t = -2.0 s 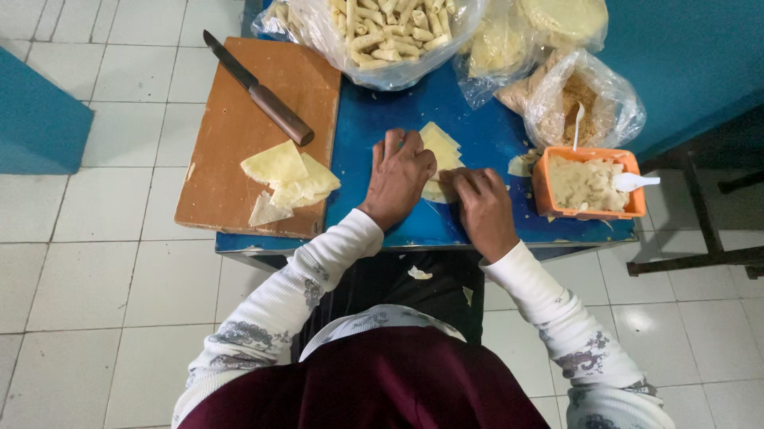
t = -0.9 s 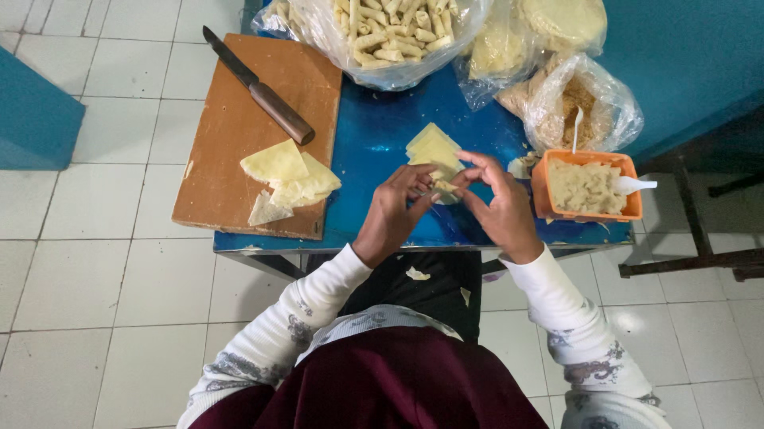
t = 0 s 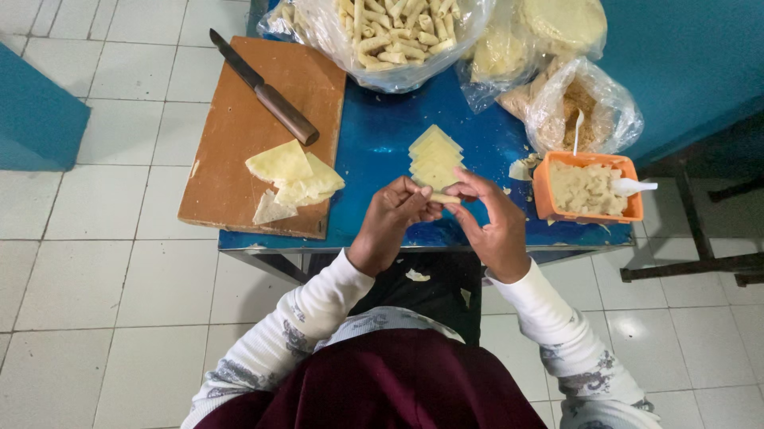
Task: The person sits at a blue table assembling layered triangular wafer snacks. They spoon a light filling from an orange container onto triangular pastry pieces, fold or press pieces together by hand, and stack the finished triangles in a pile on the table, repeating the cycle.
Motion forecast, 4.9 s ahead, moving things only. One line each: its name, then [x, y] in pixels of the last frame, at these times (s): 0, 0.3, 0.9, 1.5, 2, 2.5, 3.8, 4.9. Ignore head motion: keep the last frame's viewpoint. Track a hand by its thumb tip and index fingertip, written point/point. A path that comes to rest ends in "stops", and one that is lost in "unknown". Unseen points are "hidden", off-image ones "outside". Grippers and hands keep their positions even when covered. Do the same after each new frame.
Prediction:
white plastic spoon: [578, 131] [578, 131] [578, 131] [593, 127] [584, 144] [520, 151] [579, 141] [581, 123]
pale yellow pastry wrapper: [444, 198] [436, 166] hidden hidden hidden hidden hidden hidden
left hand: [424, 187]/[426, 198] [401, 182]/[400, 203] [435, 274]/[449, 229] [421, 197]/[405, 183] [410, 185]/[410, 189] [416, 189]/[412, 179] [426, 195]/[427, 176] [430, 209]/[431, 184]
right hand: [448, 204]/[461, 168] [449, 162]/[446, 134] [591, 81]/[601, 69] [603, 127]/[599, 124] [580, 134]/[583, 133] [534, 155]/[531, 149] [593, 157]/[591, 153] [453, 203]/[450, 187]

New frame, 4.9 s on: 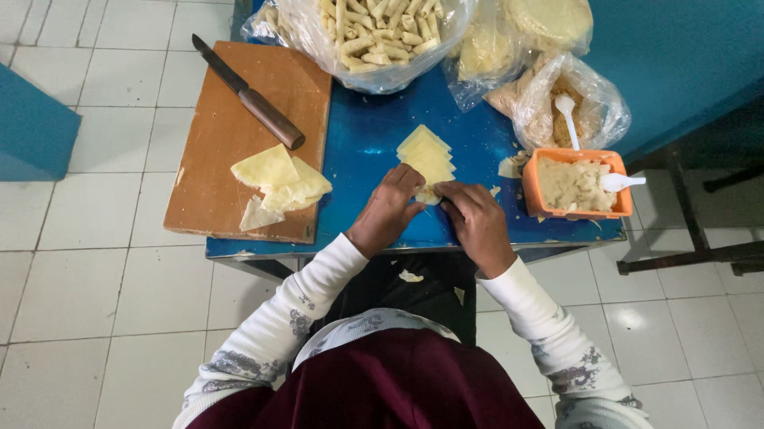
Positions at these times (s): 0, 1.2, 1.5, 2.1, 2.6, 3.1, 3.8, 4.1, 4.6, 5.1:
white plastic spoon: [569, 119] [569, 119] [569, 119] [569, 119] [569, 119] [573, 117] [577, 115] [575, 139] [584, 131] [448, 177]
pale yellow pastry wrapper: [431, 187] [428, 183] [429, 177] [425, 173] [426, 152] hidden hidden hidden hidden hidden
left hand: [422, 209]/[422, 184] [427, 188]/[424, 181] [421, 181]/[421, 179] [410, 200]/[416, 181] [422, 216]/[427, 180] [422, 213]/[415, 175] [411, 187]/[396, 169] [407, 185]/[399, 176] [409, 179]/[404, 176] [404, 183]/[401, 166]
right hand: [445, 202]/[441, 187] [434, 192]/[437, 182] [434, 184]/[435, 177] [444, 186]/[433, 161] [431, 163]/[422, 125] [509, 20]/outside [586, 115]/[588, 113] [590, 129]/[583, 132] [597, 132]/[590, 126] [466, 177]/[465, 177]

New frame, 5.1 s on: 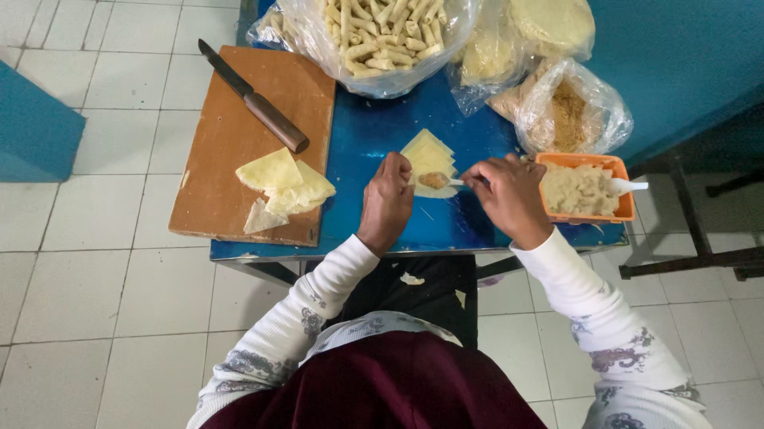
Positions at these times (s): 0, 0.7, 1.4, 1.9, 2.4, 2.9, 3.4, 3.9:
white plastic spoon: [450, 181] [520, 148] [590, 129] stops
left hand: [406, 186]/[404, 170] [414, 180]/[412, 169] [418, 202]/[412, 176] [419, 201]/[412, 175] [418, 197]/[417, 176] [421, 190]/[422, 176] [422, 201]/[420, 174] [421, 205]/[421, 174]
right hand: [469, 181]/[467, 181] [545, 161]/[543, 167] [557, 240]/[561, 215] [548, 227]/[555, 218] [503, 203]/[480, 181] [470, 184]/[426, 169] [472, 179]/[464, 170] [459, 193]/[465, 185]

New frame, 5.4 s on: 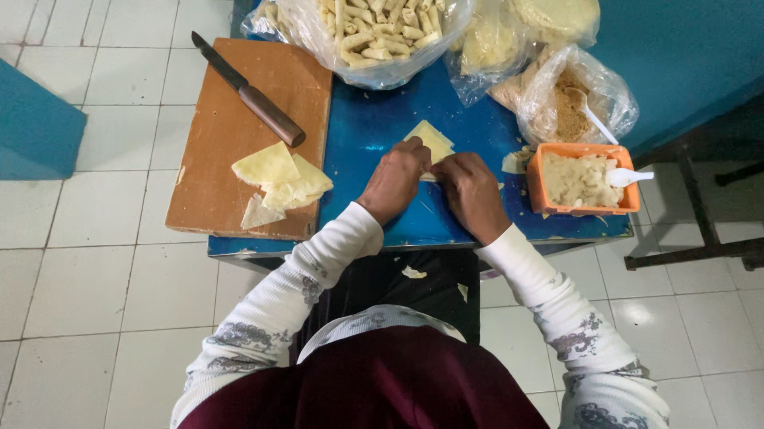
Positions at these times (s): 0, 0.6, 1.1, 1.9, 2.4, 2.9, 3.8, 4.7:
pale yellow pastry wrapper: [432, 169] [432, 166] [432, 163] [430, 148] [430, 142] [431, 159] [437, 182] [437, 193]
left hand: [418, 166]/[425, 167] [422, 169]/[422, 164] [423, 164]/[422, 161] [421, 194]/[428, 171] [421, 190]/[427, 173] [439, 168]/[427, 147] [433, 187]/[432, 175] [431, 199]/[428, 184]
right hand: [442, 176]/[436, 168] [436, 173]/[439, 166] [436, 171]/[437, 164] [454, 153]/[428, 124] [435, 144]/[432, 97] [439, 169]/[464, 112] [445, 193]/[447, 168] [565, 230]/[573, 214]

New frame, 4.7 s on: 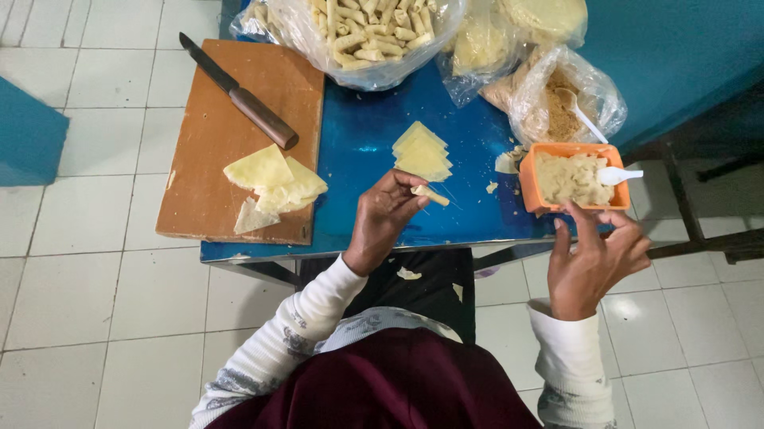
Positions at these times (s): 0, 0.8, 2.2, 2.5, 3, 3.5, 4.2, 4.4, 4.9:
white plastic spoon: [585, 119] [585, 119] [585, 119] [580, 114] [570, 113] [586, 112] [463, 156] [448, 166] [449, 170]
left hand: [426, 200]/[423, 185] [433, 208]/[429, 197] [386, 170]/[377, 179] [399, 171]/[384, 174] [403, 173]/[391, 159] [408, 175]/[392, 163] [400, 168]/[391, 158] [398, 167]/[396, 162] [405, 163]/[403, 163]
right hand: [558, 228]/[565, 213] [455, 220]/[435, 196] [560, 58]/[558, 51] [591, 114]/[589, 118] [576, 107]/[575, 110] [595, 111]/[597, 108] [486, 161]/[484, 157] [469, 169]/[471, 168] [474, 179]/[470, 170]

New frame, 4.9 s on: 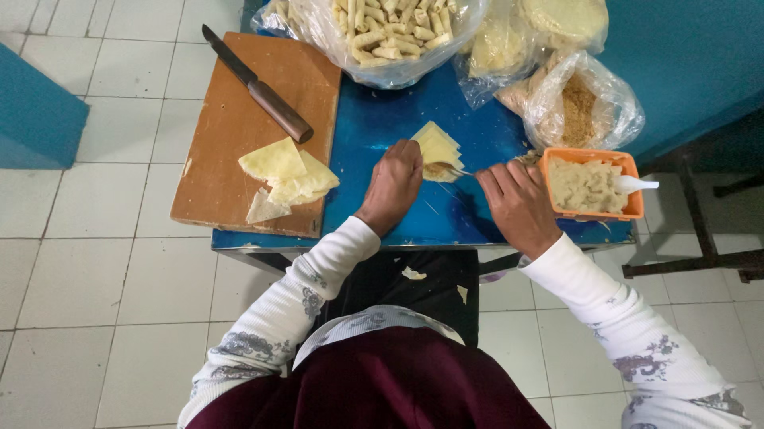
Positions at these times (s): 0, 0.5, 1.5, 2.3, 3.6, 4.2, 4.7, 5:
white plastic spoon: [460, 172] [588, 108] [580, 122] stops
pale yellow pastry wrapper: [437, 166] [440, 166] [436, 165] [442, 166] [434, 162] [437, 152] [433, 148] [431, 137]
left hand: [416, 162]/[414, 162] [419, 165]/[418, 158] [427, 184]/[430, 157] [439, 190]/[447, 158] [431, 166]/[432, 158] [433, 151]/[430, 149] [419, 152]/[416, 134] [421, 155]/[408, 128]
right hand: [485, 182]/[480, 173] [608, 119]/[606, 116] [463, 174]/[468, 171] [462, 172]/[466, 151] [437, 166]/[440, 157] [437, 154]/[440, 148] [446, 165]/[439, 146] [444, 133]/[425, 105]

